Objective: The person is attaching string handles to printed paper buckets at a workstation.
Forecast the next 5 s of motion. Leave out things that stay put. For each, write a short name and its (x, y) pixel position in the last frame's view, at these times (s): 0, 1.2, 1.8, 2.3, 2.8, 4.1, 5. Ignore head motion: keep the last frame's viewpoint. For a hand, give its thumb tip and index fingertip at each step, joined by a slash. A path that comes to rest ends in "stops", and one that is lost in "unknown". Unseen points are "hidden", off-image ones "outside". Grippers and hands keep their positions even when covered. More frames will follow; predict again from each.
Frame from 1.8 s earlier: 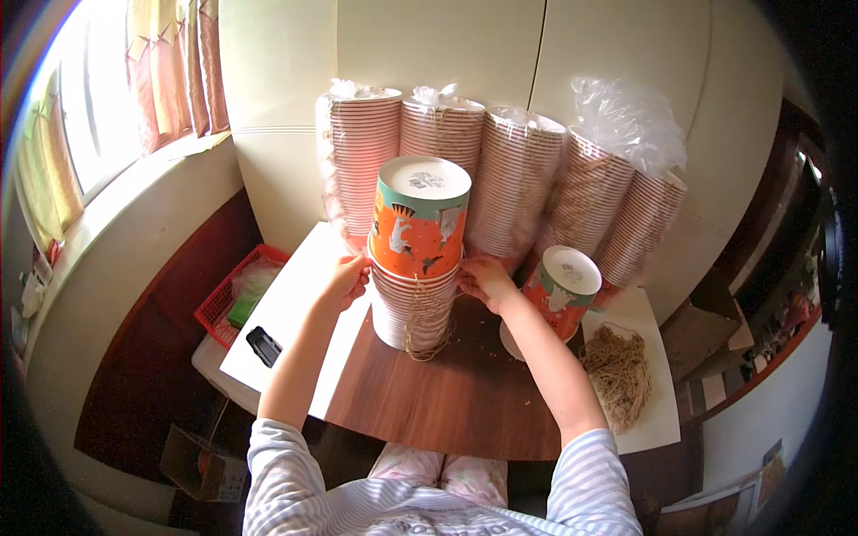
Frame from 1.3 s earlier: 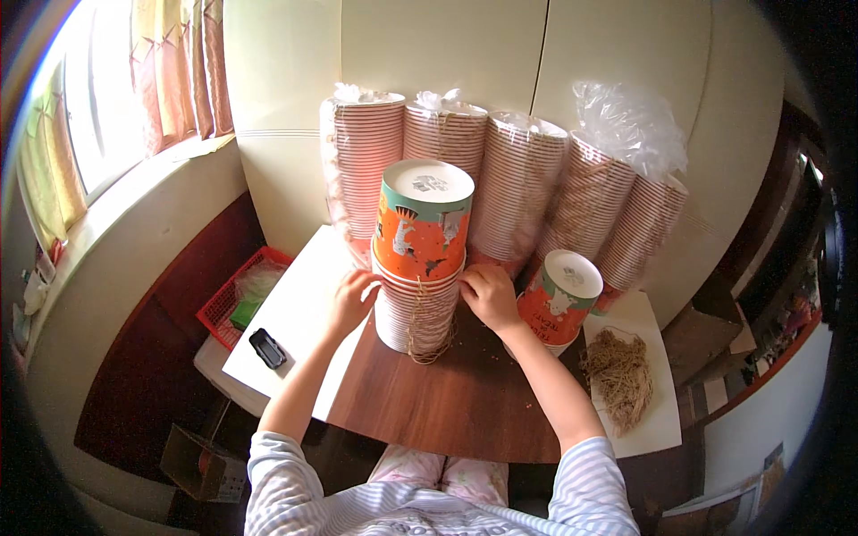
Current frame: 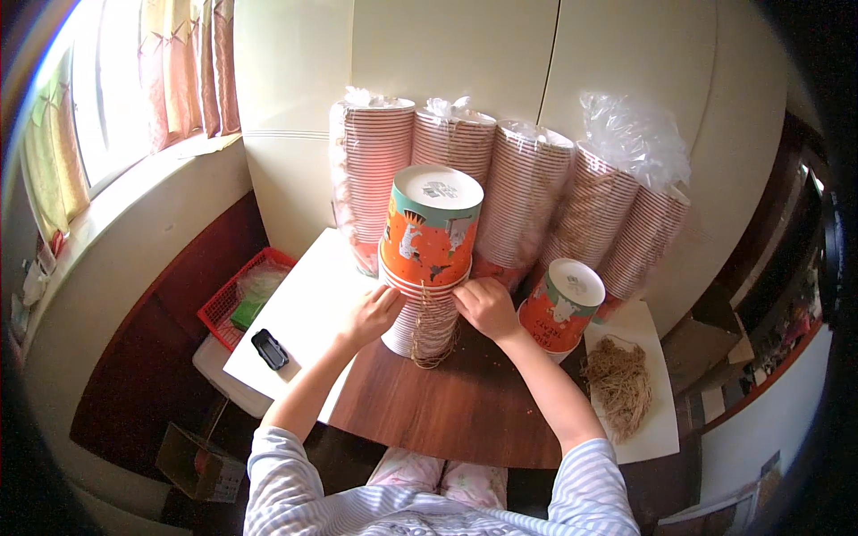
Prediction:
left hand: (395, 307)/(406, 292) (398, 293)/(400, 283) (396, 295)/(399, 286) (402, 265)/(384, 219) (407, 288)/(384, 240) (415, 425)/(413, 415) (514, 360)/(529, 339)
right hand: (460, 295)/(462, 294) (462, 288)/(464, 287) (461, 293)/(460, 286) (456, 277)/(469, 235) (453, 289)/(457, 247) (582, 300)/(586, 300) (582, 283)/(587, 282)

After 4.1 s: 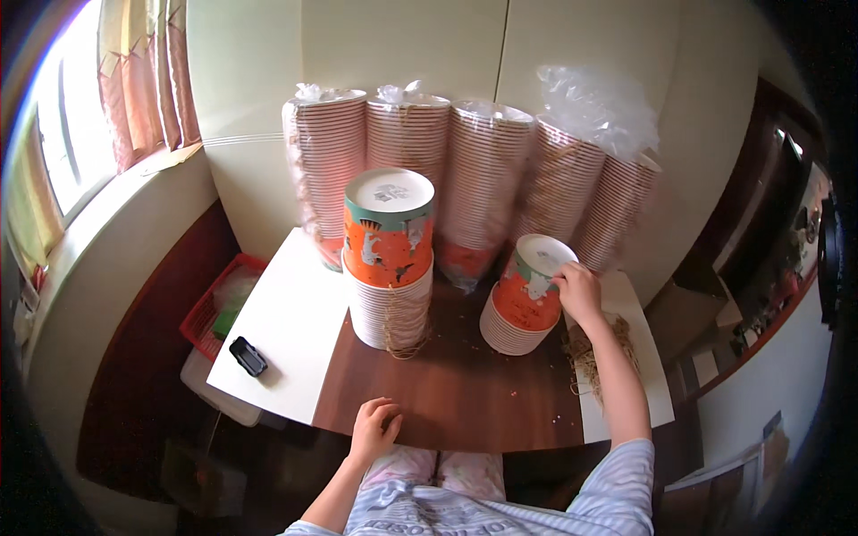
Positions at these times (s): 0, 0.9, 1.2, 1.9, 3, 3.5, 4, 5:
orange trick-or-treat paper bucket: (534, 281) (538, 271) (538, 272) (549, 258) (533, 380) (462, 401) (466, 401) (469, 400)
left hand: (399, 419)/(395, 409) (492, 344)/(505, 321) (499, 341)/(513, 320) (499, 339)/(509, 321) (450, 344)/(462, 340) (416, 393)/(422, 372) (418, 402)/(420, 376) (407, 395)/(408, 378)
right hand: (555, 277)/(560, 277) (554, 261)/(558, 259) (555, 261)/(560, 261) (573, 235)/(576, 239) (576, 380)/(572, 360) (533, 404)/(533, 400) (512, 415)/(522, 397) (515, 419)/(507, 416)

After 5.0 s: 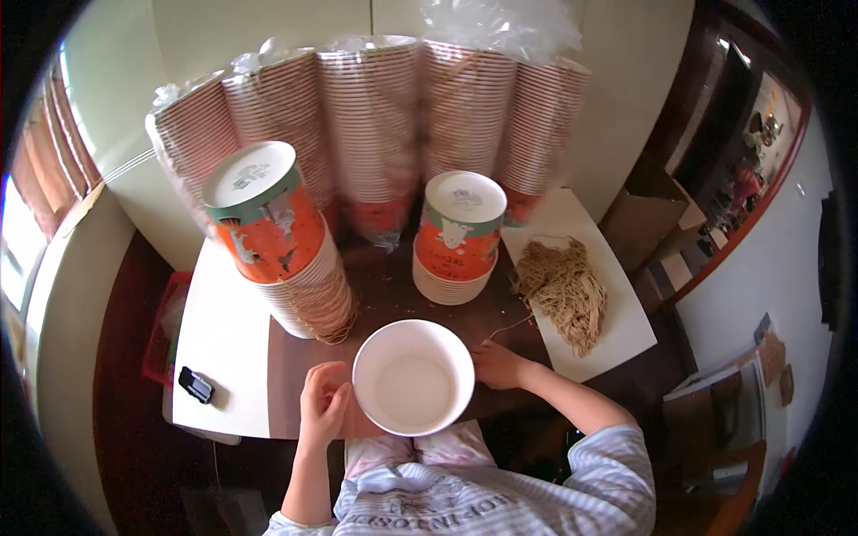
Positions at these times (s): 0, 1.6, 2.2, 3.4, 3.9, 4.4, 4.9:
orange trick-or-treat paper bucket: (413, 378) (432, 372) (431, 371) (427, 357) stops
piece of jute string: (507, 328) (473, 330) (469, 328) (430, 346) (430, 350) (439, 366) (430, 360)
left hand: (346, 387)/(341, 368) (387, 377)/(377, 356) (370, 370)/(374, 361) (382, 370)/(385, 360) (382, 367)/(384, 366) (368, 363)/(368, 358) (366, 365)/(362, 354)
right hand: (479, 377)/(469, 374) (388, 360)/(387, 356) (385, 360)/(383, 356) (400, 367)/(394, 356) (395, 366)/(393, 360) (383, 399)/(384, 393) (380, 369)/(378, 362)

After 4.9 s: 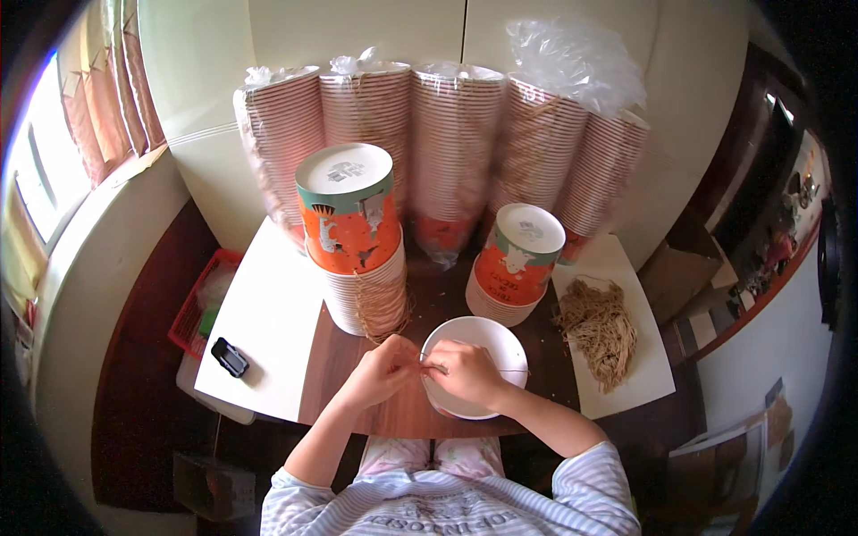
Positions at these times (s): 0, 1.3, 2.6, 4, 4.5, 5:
orange trick-or-treat paper bucket: (475, 367) (475, 367) (475, 367) (475, 367) (475, 367) (463, 336)
piece of jute string: (476, 370) (469, 369) (464, 368) (431, 373) (429, 388) (443, 387)
left hand: (416, 366)/(413, 355) (411, 373)/(415, 362) (411, 365)/(405, 359) (396, 357)/(393, 362) (397, 365)/(396, 366) (414, 400)/(412, 397)
right hand: (428, 372)/(427, 365) (427, 369)/(427, 363) (426, 375)/(424, 368) (439, 371)/(442, 372) (435, 405)/(439, 392) (461, 402)/(468, 396)

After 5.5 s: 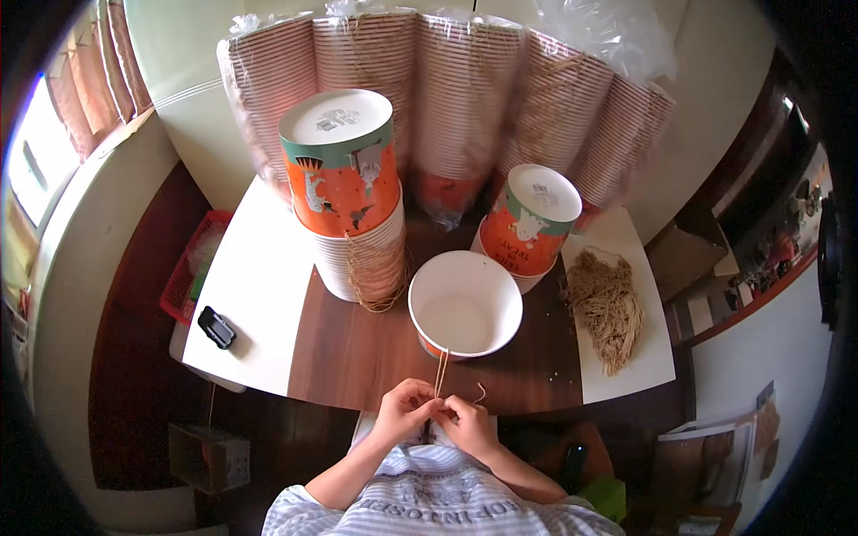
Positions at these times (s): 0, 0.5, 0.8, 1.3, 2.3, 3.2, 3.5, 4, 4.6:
orange trick-or-treat paper bucket: (465, 306) (462, 309) (463, 309) (459, 302) (459, 300) (499, 358) stops
piece of jute string: (441, 378) (440, 380) (436, 391) (437, 390) (468, 387) (489, 379) (506, 343) (485, 313) (486, 314)
left hand: (436, 400)/(435, 397) (435, 395)/(435, 396) (439, 370)/(441, 372) (447, 352)/(448, 354) (400, 319)/(409, 305) (470, 392)/(478, 389) (449, 371)/(450, 367) (435, 336)/(430, 332) (427, 332)/(431, 322)
right hand: (433, 412)/(442, 410) (431, 423)/(439, 422) (429, 438)/(431, 436) (432, 441)/(432, 438) (499, 452)/(505, 449) (552, 337)/(535, 372) (485, 351)/(480, 345) (453, 334)/(451, 331) (450, 340)/(452, 336)

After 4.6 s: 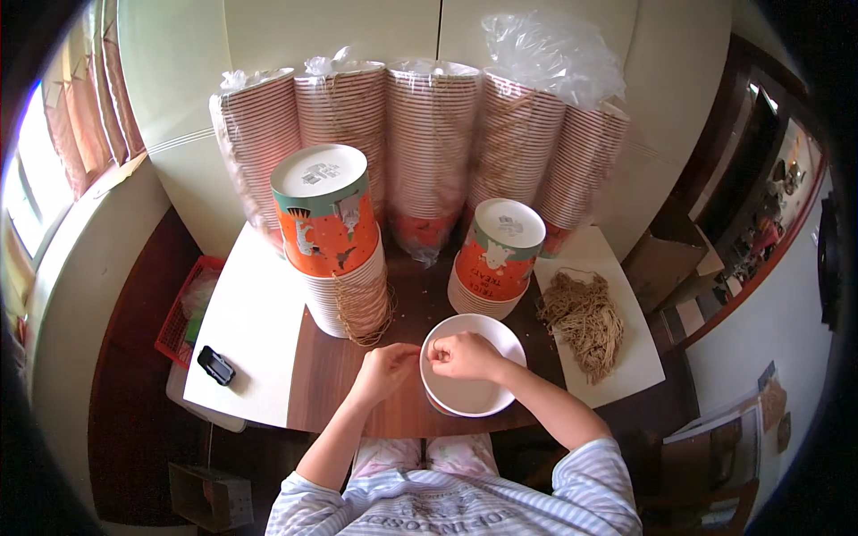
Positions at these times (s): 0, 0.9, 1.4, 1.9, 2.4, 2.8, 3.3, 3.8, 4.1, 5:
piece of jute string: (466, 338) (469, 337) (452, 338) (450, 355) (455, 356) (459, 342) (449, 355) (444, 365) (441, 364) (430, 361)
left hand: (414, 359)/(417, 350) (414, 360)/(420, 350) (399, 360)/(400, 357) (374, 349)/(380, 349) (413, 350)/(420, 343) (439, 368)/(440, 357) (426, 357)/(428, 357) (412, 372)/(410, 365) (414, 372)/(414, 363) (406, 377)/(405, 367)
right hand: (436, 364)/(437, 360) (432, 357)/(433, 355) (434, 357)/(434, 351) (432, 401)/(435, 340) (446, 407)/(438, 340) (453, 363)/(433, 330) (442, 365)/(438, 354) (423, 396)/(428, 380) (422, 374)/(421, 351) (420, 368)/(422, 352)

